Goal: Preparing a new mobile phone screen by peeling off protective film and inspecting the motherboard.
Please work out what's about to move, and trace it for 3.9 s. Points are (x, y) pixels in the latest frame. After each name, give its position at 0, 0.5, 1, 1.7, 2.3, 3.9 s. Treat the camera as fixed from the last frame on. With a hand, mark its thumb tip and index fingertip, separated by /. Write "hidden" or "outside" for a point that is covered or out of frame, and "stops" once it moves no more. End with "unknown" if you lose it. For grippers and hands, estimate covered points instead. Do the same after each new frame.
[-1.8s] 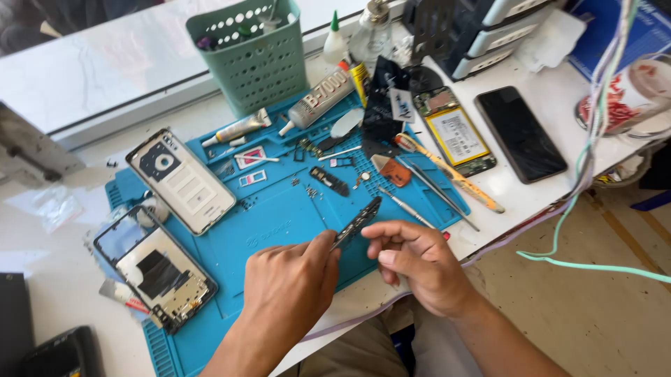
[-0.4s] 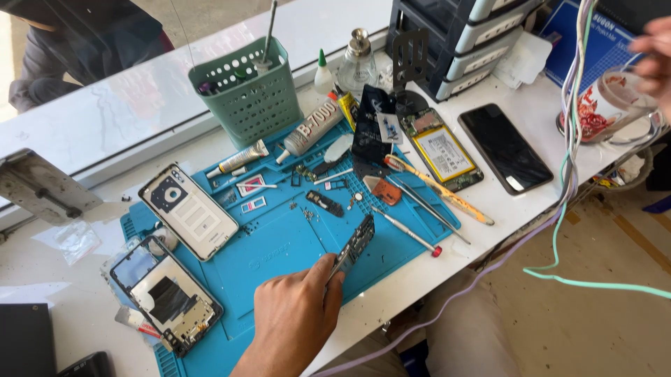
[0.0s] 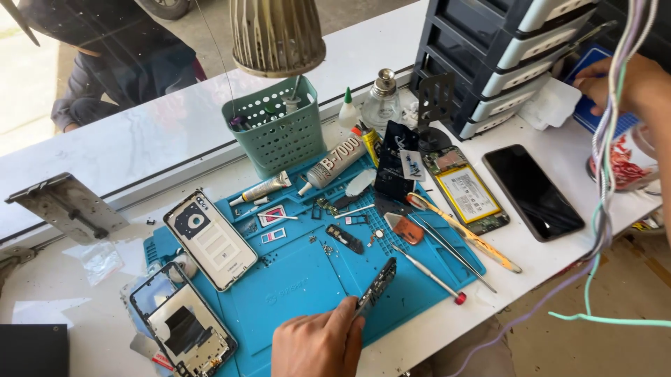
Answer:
left hand: (363, 317)/(359, 306) (362, 317)/(359, 303) (360, 314)/(359, 302) (359, 316)/(356, 302) (358, 317)/(354, 301) (358, 318)/(352, 285)
right hand: (576, 81)/(579, 82) (573, 80)/(572, 80) (573, 74)/(573, 75) (581, 80)/(588, 78) (586, 105)/(583, 91) unknown

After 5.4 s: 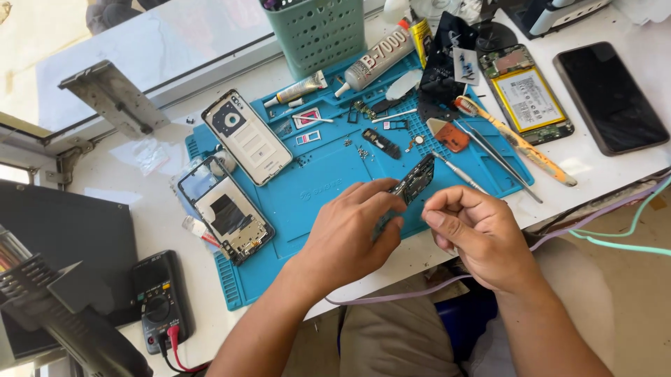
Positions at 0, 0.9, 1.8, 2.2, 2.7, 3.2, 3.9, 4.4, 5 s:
left hand: (396, 221)/(400, 211) (401, 227)/(399, 227) (398, 222)/(398, 225) (398, 223)/(401, 225) (399, 229)/(400, 227) (395, 231)/(395, 231) (394, 236)/(393, 236) stops
right hand: (430, 216)/(426, 209) (417, 221)/(413, 215) (411, 230)/(403, 229) (411, 227)/(404, 232) (407, 227)/(402, 235) (400, 227)/(407, 236) (398, 229)/(404, 237) (405, 229)/(407, 241) (406, 238)/(402, 244)

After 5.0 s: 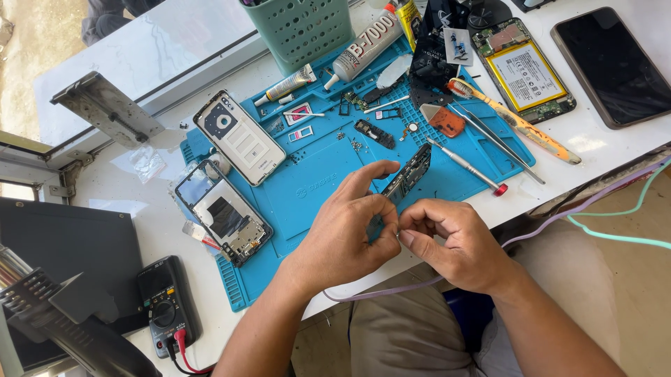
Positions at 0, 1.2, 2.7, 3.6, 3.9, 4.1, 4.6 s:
left hand: (390, 232)/(389, 233) (394, 234)/(394, 233) (392, 227)/(405, 211) stops
right hand: (401, 231)/(398, 237) (416, 225)/(412, 202) (509, 230)/(538, 213) (514, 223)/(549, 213) (517, 220)/(549, 210) (516, 220)/(550, 209) (474, 260)/(520, 243)

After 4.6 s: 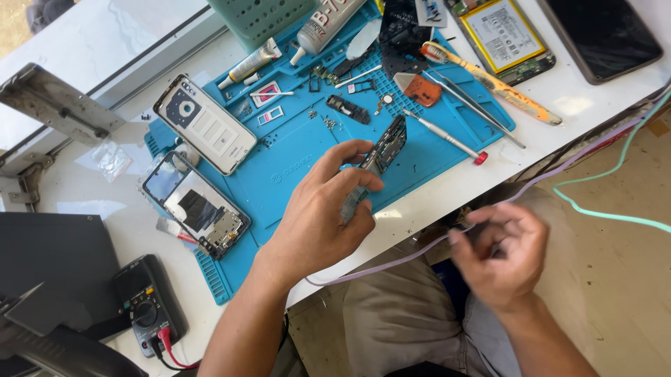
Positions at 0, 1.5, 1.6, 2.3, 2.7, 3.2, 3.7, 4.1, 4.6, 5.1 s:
left hand: (364, 204)/(379, 188) (364, 205)/(380, 190) (364, 205)/(381, 190) (363, 205)/(381, 190) (364, 205)/(381, 191) (384, 208)/(382, 190) (390, 217)/(394, 202) (387, 214)/(389, 211) (386, 214)/(382, 214) (386, 214)/(382, 215)
right hand: (457, 233)/(502, 212) (509, 189)/(526, 193) (509, 190)/(526, 194) (503, 189)/(523, 195) (501, 213)/(525, 205) (468, 233)/(443, 214) (418, 243)/(387, 221) (398, 240)/(381, 227) (395, 235)/(379, 223) (382, 226)/(374, 216)

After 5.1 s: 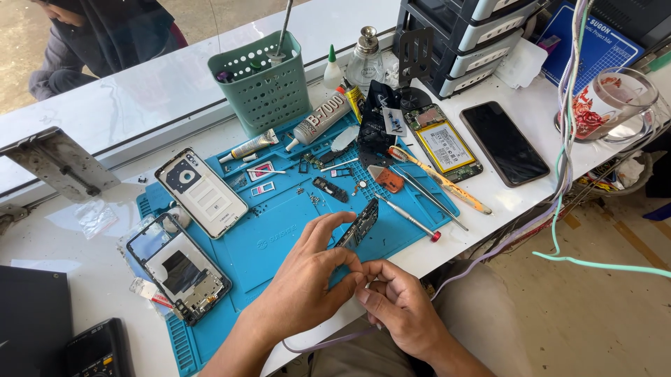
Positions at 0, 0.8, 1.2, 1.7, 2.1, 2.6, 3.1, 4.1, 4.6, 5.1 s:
right hand: (359, 289)/(351, 281) (355, 282)/(362, 261) (360, 282)/(361, 264) (361, 282)/(364, 257) (362, 279)/(367, 247) (364, 280)/(366, 247) (374, 277)/(374, 247) (367, 278)/(375, 242) (371, 269)/(372, 253) (380, 255)/(380, 254)

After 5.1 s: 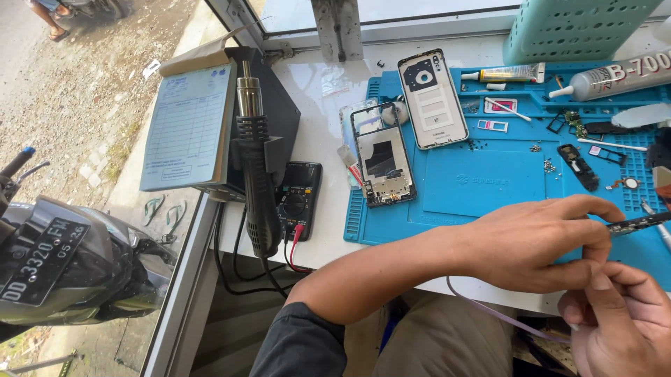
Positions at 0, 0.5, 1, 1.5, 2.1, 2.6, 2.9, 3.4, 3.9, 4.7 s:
opened phone body with exposed motherboard: (632, 224) (620, 226) (619, 226) (619, 226) (645, 226) (636, 225) (636, 223) (641, 224) (623, 231) (636, 229)
left hand: (590, 268)/(579, 269) (593, 267)/(580, 270) (593, 267)/(582, 267) (595, 271)/(581, 269) (593, 271)/(603, 266) (595, 273)/(595, 270) (593, 271)/(588, 271) (591, 266)/(604, 249) (582, 258)/(603, 225) (600, 255)/(604, 240)
right hand: (601, 270)/(595, 268) (608, 270)/(602, 270) (609, 274)/(600, 272) (610, 274)/(602, 275) (617, 281)/(601, 279) (607, 281)/(588, 274) (606, 282)/(586, 270) (622, 269)/(605, 268) (626, 239)/(623, 263) (624, 249)/(610, 269)

